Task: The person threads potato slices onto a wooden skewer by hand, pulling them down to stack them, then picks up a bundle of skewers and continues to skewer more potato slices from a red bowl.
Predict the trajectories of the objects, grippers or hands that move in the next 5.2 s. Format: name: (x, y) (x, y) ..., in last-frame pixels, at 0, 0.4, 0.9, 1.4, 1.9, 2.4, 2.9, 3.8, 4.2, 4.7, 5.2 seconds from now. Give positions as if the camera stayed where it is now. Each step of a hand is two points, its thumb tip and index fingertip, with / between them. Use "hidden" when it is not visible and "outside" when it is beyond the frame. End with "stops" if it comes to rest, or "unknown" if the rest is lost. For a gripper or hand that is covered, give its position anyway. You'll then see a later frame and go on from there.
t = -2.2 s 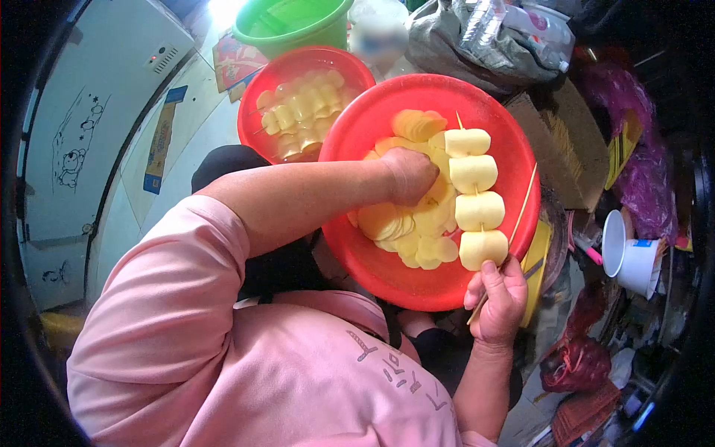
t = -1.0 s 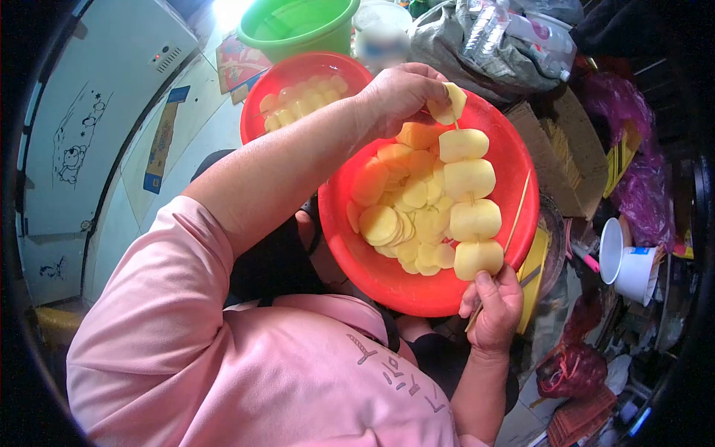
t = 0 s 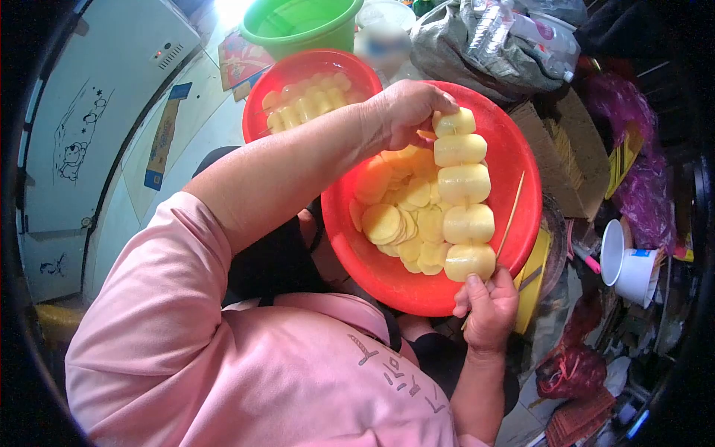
wooden skewer with potato slices: (465, 201) (469, 203) (476, 201) (479, 198) (474, 202) (483, 206) (514, 221) (477, 238) stops
wooden skewer: (500, 248) (499, 248) (501, 246) (505, 244) (503, 246) (514, 246) (546, 261) (579, 246) (554, 243) (463, 240) (460, 217)
potato slice: (455, 123) (466, 135) (473, 133) (471, 131) (468, 131) (477, 134) (496, 163) (476, 210) (476, 210) hidden hidden
left hand: (457, 105)/(461, 110) (466, 121)/(466, 133) (482, 152)/(474, 125) (489, 175)/(489, 163) (476, 128)/(476, 137) (478, 123)/(481, 133) (471, 131)/(463, 131) (450, 162)/(452, 147) (452, 172)/(450, 162) (411, 174)/(412, 164) (448, 138)/(448, 132)
right hand: (474, 274)/(473, 269) (473, 270)/(471, 267) (474, 267)/(472, 263) (480, 265)/(478, 258) (481, 265)/(476, 257) (491, 264)/(487, 253) (534, 270)/(528, 263) (549, 266)/(550, 272) (520, 270)/(523, 266) (463, 271)/(457, 258) (459, 255)/(452, 245)

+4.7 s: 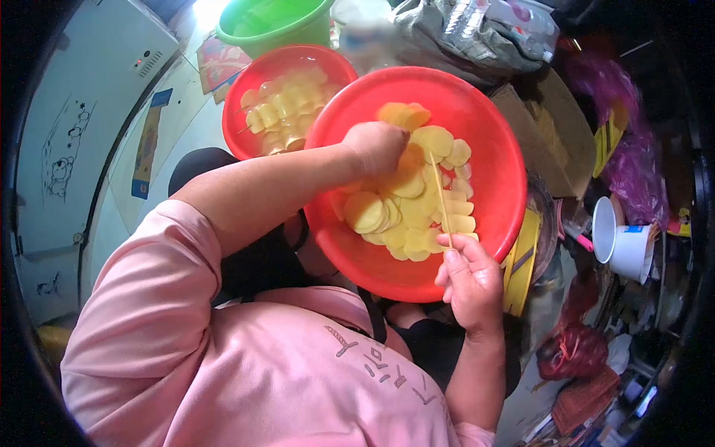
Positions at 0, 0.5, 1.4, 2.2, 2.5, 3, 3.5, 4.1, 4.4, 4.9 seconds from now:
wooden skewer: (446, 221) (441, 198) (447, 198) (450, 194) (445, 184) (464, 185) (461, 186) (447, 191) (438, 183) (441, 182)
potato slice: hidden (423, 127) (439, 143) (444, 145) (439, 134) (463, 222) (461, 225) (450, 228) (444, 231) (447, 233)
left hand: (390, 160)/(391, 151) (424, 120)/(424, 115) (435, 123)/(443, 124) (444, 120)/(442, 121) (438, 107)/(440, 112) (416, 162)/(414, 151) (398, 177)/(403, 165) (399, 163)/(406, 158) (411, 83)/(408, 74) (416, 93)/(417, 73)
right hand: (449, 253)/(441, 241) (443, 237)/(436, 228) (447, 240)/(440, 231) (447, 238)/(439, 230) (441, 247)/(439, 237) (460, 235)/(463, 224) (461, 238)/(462, 226) (453, 244)/(454, 232) (444, 248)/(445, 233) (448, 249)/(448, 238)

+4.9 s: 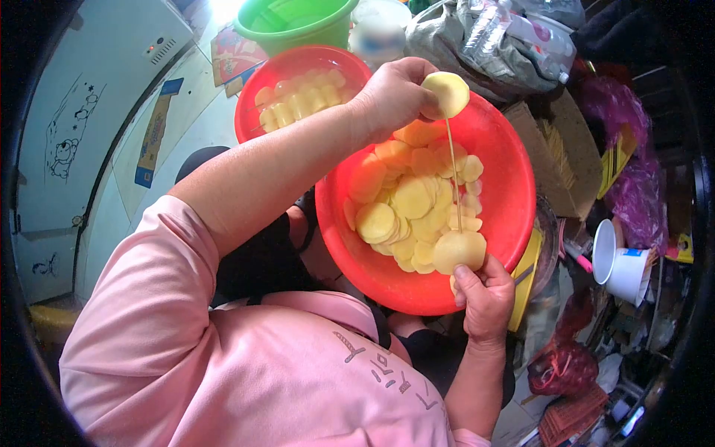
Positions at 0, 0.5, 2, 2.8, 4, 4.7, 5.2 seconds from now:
wooden skewer: (458, 201) (461, 206) (472, 210) (455, 205) (456, 204) (469, 209) (482, 210)
potato slice: (459, 251) (462, 252) (472, 245) (458, 254) (459, 255) (468, 247) (481, 247)
potato slice: (445, 95) (449, 120) (472, 207) (456, 216) (459, 219) (469, 210) (482, 210)
potato slice: hidden hidden hidden (430, 108) (445, 122) (466, 172) (481, 174)
left hand: (441, 109)/(443, 89) (448, 95)/(447, 98) (411, 192)/(417, 182) (431, 94)/(431, 95) (448, 98)/(445, 101) (469, 149)/(461, 155) (417, 200)/(415, 184)
right hand: (459, 267)/(460, 256) (463, 266)/(462, 257) (474, 258)/(472, 250) (460, 269)/(459, 255) (460, 269)/(460, 258) (470, 259)/(470, 252) (484, 261)/(483, 253)

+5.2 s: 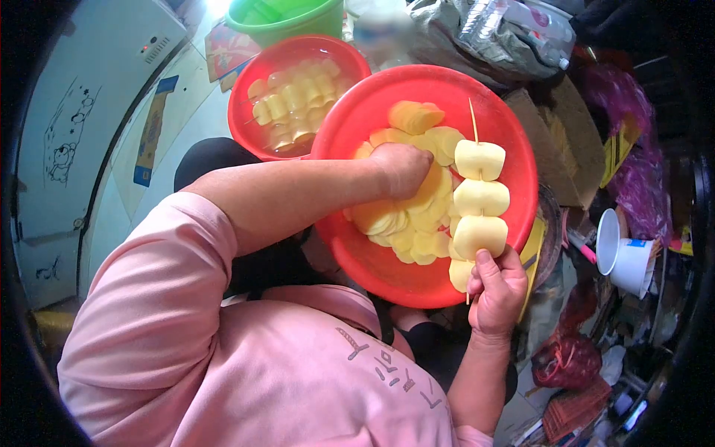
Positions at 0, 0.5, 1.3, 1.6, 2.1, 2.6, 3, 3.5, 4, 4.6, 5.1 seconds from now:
wooden skewer: (481, 198) (480, 201) (468, 196) (464, 195) (462, 195) (463, 196) (474, 197) (470, 198) (469, 201) (461, 186) (456, 188)
potato slice: (480, 237) (481, 244) (472, 246) (468, 247) (465, 245) (463, 245) (475, 238) (473, 240) (473, 243) (468, 246) (465, 249)
potato slice: (481, 198) (480, 204) (470, 206) (466, 207) (464, 206) (463, 207) (474, 202) (470, 202) (469, 204) (465, 207) (460, 209)
potato slice: (479, 160) (475, 164) (464, 165) (459, 165) (459, 164) (461, 169) (470, 166) (465, 166) (462, 168) (457, 168) (452, 170)
potato slice: hidden (434, 129) (439, 82) (438, 83) (446, 105) (454, 134) (463, 133) (456, 133) (453, 135) (446, 132) (443, 134)
potato slice: hidden hidden hidden hidden hidden hidden hidden hidden (346, 240) (429, 95) (430, 90)
left hand: (414, 189)/(412, 172) (414, 133)/(421, 128) (441, 74)/(440, 71) (440, 75)/(442, 73) (446, 82)/(449, 84) (459, 112)/(457, 121) (427, 121)/(425, 117) (347, 213)/(357, 194) (342, 252)/(345, 228) (426, 92)/(430, 85) (432, 99)/(430, 87)

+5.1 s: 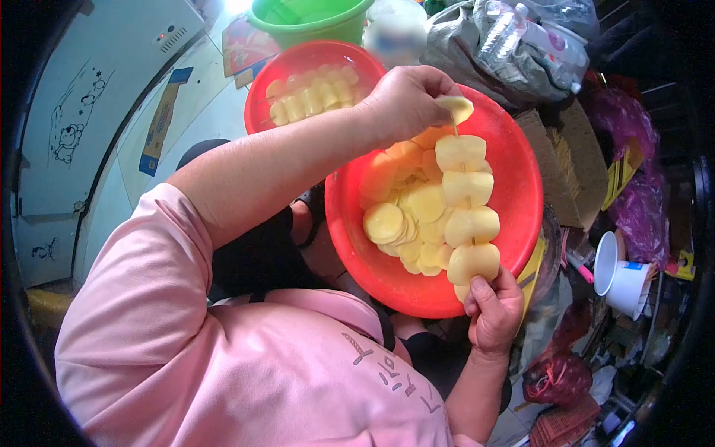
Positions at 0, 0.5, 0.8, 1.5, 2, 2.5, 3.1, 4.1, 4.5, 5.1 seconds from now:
wooden skewer: (469, 206) (468, 204) (460, 202) (478, 201) (479, 205) (484, 206) (516, 213) (457, 235) stops
potato slice: (474, 264) (469, 263) (461, 262) (475, 252) (471, 253) (477, 251) (512, 259) (439, 263) stops
potato slice: (471, 226) (470, 226) (462, 226) (478, 217) (477, 219) (483, 217) (516, 227) (453, 245) stops
potato slice: (467, 188) (467, 188) (460, 188) (478, 181) (481, 190) (487, 188) (517, 199) (464, 230) stops
potato slice: (461, 153) (463, 154) (456, 155) (480, 155) (480, 160) (487, 157) (516, 174) (474, 215) stops
potato slice: (452, 110) (457, 121) (453, 129) (473, 132) (479, 135) (486, 131) (514, 152) (481, 202) stops
potato slice: hidden hidden hidden hidden hidden hidden hidden hidden (445, 179) (484, 195)
left hand: (454, 118)/(452, 106) (463, 108)/(462, 106) (457, 115)/(454, 118) (476, 144)/(479, 142) (476, 179)/(480, 172) (487, 204)/(490, 171) (468, 142)/(465, 139) (426, 193)/(437, 178) (438, 177)/(442, 170) (493, 182)/(494, 183)
right hand: (477, 278)/(476, 262) (469, 277)/(473, 264) (461, 278)/(468, 267) (474, 270)/(479, 255) (471, 267)/(475, 257) (477, 265)/(481, 252) (513, 271)/(514, 264) (504, 283)/(507, 284) (520, 279)/(521, 279) (558, 265)/(556, 265)

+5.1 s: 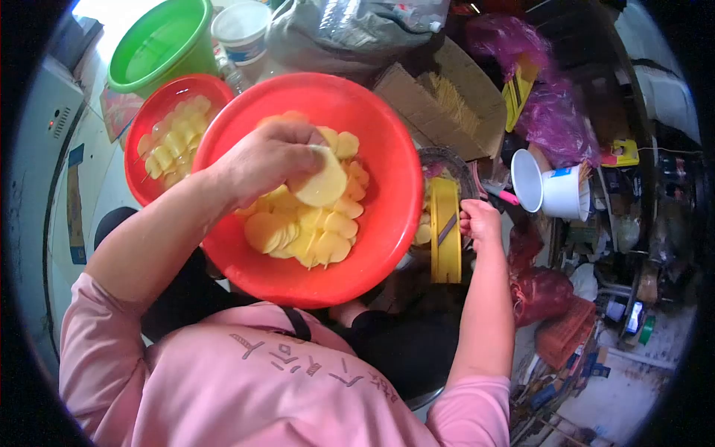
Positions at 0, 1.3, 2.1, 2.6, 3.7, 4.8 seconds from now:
bundle of wooden skewers: hidden (463, 257) (502, 272) (395, 192) (374, 206) (376, 210)
potato slice: (318, 177) (329, 200) (333, 183) (314, 137) (312, 161) (296, 133)
left hand: (322, 161)/(326, 160) (331, 184)/(330, 182) (332, 171)/(339, 162) (309, 123)/(317, 121) (309, 140)/(318, 136) (292, 107)/(298, 110)
right hand: (464, 203)/(464, 203) (440, 266)/(444, 272) (494, 287)/(490, 281) (376, 247)/(380, 235) (352, 253)/(356, 247) (356, 240)/(358, 238)

